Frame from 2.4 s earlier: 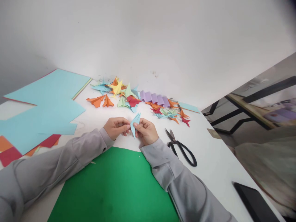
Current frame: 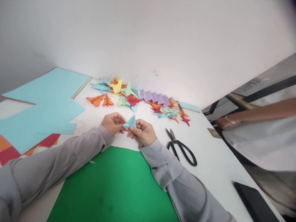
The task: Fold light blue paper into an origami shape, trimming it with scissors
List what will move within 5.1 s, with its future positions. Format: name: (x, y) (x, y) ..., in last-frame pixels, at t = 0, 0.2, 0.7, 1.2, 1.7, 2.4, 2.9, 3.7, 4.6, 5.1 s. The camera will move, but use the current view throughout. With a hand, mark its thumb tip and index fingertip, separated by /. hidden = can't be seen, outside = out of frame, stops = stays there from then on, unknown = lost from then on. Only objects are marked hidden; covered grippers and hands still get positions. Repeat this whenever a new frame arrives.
left hand: (132, 128)/(124, 122) (131, 127)/(124, 121) (132, 128)/(126, 123) (132, 128)/(128, 124) (130, 129)/(132, 127) (131, 127)/(125, 124) (129, 119)/(125, 121) (133, 129)/(126, 123) (133, 127)/(127, 122) (133, 129)/(129, 125)
right hand: (129, 127)/(131, 127) (129, 128)/(132, 126) (130, 128)/(130, 126) (132, 125)/(132, 126) (132, 125)/(132, 126) (128, 128)/(130, 128) (128, 127)/(129, 131) (128, 127)/(129, 131) (125, 131)/(127, 134) (126, 133)/(128, 137)

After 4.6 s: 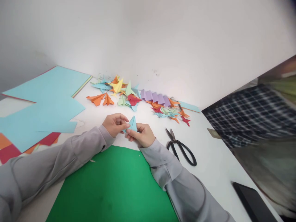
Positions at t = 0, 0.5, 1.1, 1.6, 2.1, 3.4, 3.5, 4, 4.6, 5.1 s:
light blue origami crane: (132, 125) (132, 127) (134, 125) (135, 123) (137, 127) (137, 127) (136, 128) (135, 130) (132, 119) (132, 120)
left hand: (133, 127)/(128, 121) (133, 129)/(129, 124) (132, 132)/(129, 123) (133, 131)/(129, 122) (133, 133)/(129, 123) (134, 125)/(127, 126) (135, 124)/(127, 127) (134, 120)/(129, 125) (132, 122)/(127, 119) (133, 126)/(131, 119)
right hand: (125, 131)/(127, 133) (126, 132)/(128, 136) (128, 125)/(128, 134) (128, 124)/(129, 133) (129, 124)/(131, 136) (127, 128)/(130, 133) (126, 131)/(129, 134) (126, 132)/(130, 139) (131, 125)/(131, 126) (133, 123)/(133, 126)

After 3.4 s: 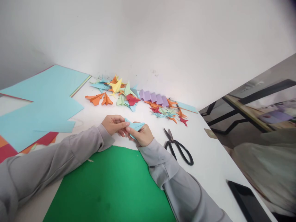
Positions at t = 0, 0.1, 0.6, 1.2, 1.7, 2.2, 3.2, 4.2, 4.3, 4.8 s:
light blue origami crane: (135, 127) (135, 128) (133, 130) (131, 119) (131, 119) (132, 118) (134, 119) (131, 117) stops
left hand: (133, 125)/(126, 126) (133, 124)/(126, 127) (133, 119)/(128, 125) (130, 122)/(125, 119) (131, 125)/(129, 119) (127, 127)/(127, 127) (132, 123)/(127, 122) (131, 123)/(125, 122) (131, 123)/(124, 120) (131, 123)/(126, 120)
right hand: (126, 128)/(129, 133) (125, 130)/(128, 134) (124, 132)/(128, 138) (129, 124)/(130, 126) (131, 122)/(131, 126) (131, 122)/(132, 127) (131, 123)/(133, 128) (137, 118)/(131, 125) (132, 122)/(131, 125) (131, 122)/(129, 127)

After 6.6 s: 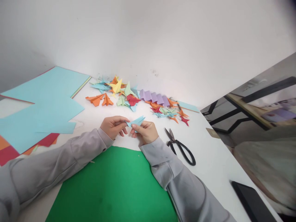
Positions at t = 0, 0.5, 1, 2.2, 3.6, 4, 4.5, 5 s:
light blue origami crane: (136, 123) (136, 124) (136, 125) (137, 126) (131, 118) (129, 121) stops
left hand: (127, 124)/(130, 122) (130, 125)/(129, 123) (131, 125)/(128, 123) (130, 124)/(128, 127) (130, 120)/(124, 119) (134, 126)/(127, 125) (129, 115)/(126, 125) (132, 126)/(128, 124)

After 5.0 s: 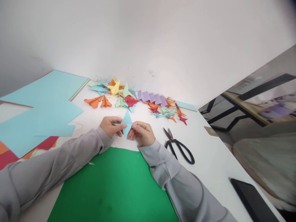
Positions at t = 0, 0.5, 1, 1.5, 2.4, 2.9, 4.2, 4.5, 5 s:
left hand: (131, 127)/(126, 125) (129, 129)/(126, 114) (129, 126)/(126, 114) (125, 119)/(125, 115) (131, 127)/(128, 122) (129, 126)/(127, 124) (130, 124)/(127, 117) (131, 127)/(126, 125) (133, 130)/(125, 124)
right hand: (131, 124)/(130, 129) (132, 122)/(132, 130) (139, 117)/(133, 127) (138, 116)/(133, 125) (133, 121)/(130, 127) (133, 122)/(126, 130) (129, 125)/(133, 117) (126, 125)/(130, 126) (130, 122)/(130, 125)

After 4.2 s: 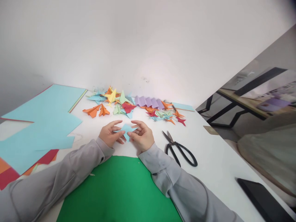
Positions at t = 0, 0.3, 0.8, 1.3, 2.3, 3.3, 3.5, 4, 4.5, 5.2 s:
light blue origami crane: (127, 131) (126, 134) (125, 133) (125, 127) (122, 128) (120, 133) (121, 129) (121, 128) (123, 129) (120, 130)
left hand: (128, 132)/(125, 125) (129, 134)/(125, 132) (131, 137)/(124, 132) (128, 132)/(120, 130) (128, 132)/(123, 131) (126, 127)/(123, 133) (129, 133)/(124, 133) (128, 129)/(123, 131) (125, 125)/(123, 132) (126, 127)/(124, 130)
right hand: (127, 133)/(131, 124) (125, 133)/(128, 133) (128, 129)/(129, 132) (123, 138)/(129, 122) (123, 134)/(126, 138) (123, 136)/(126, 139) (126, 133)/(128, 138) (125, 133)/(127, 139) (126, 131)/(128, 138) (123, 134)/(125, 141)

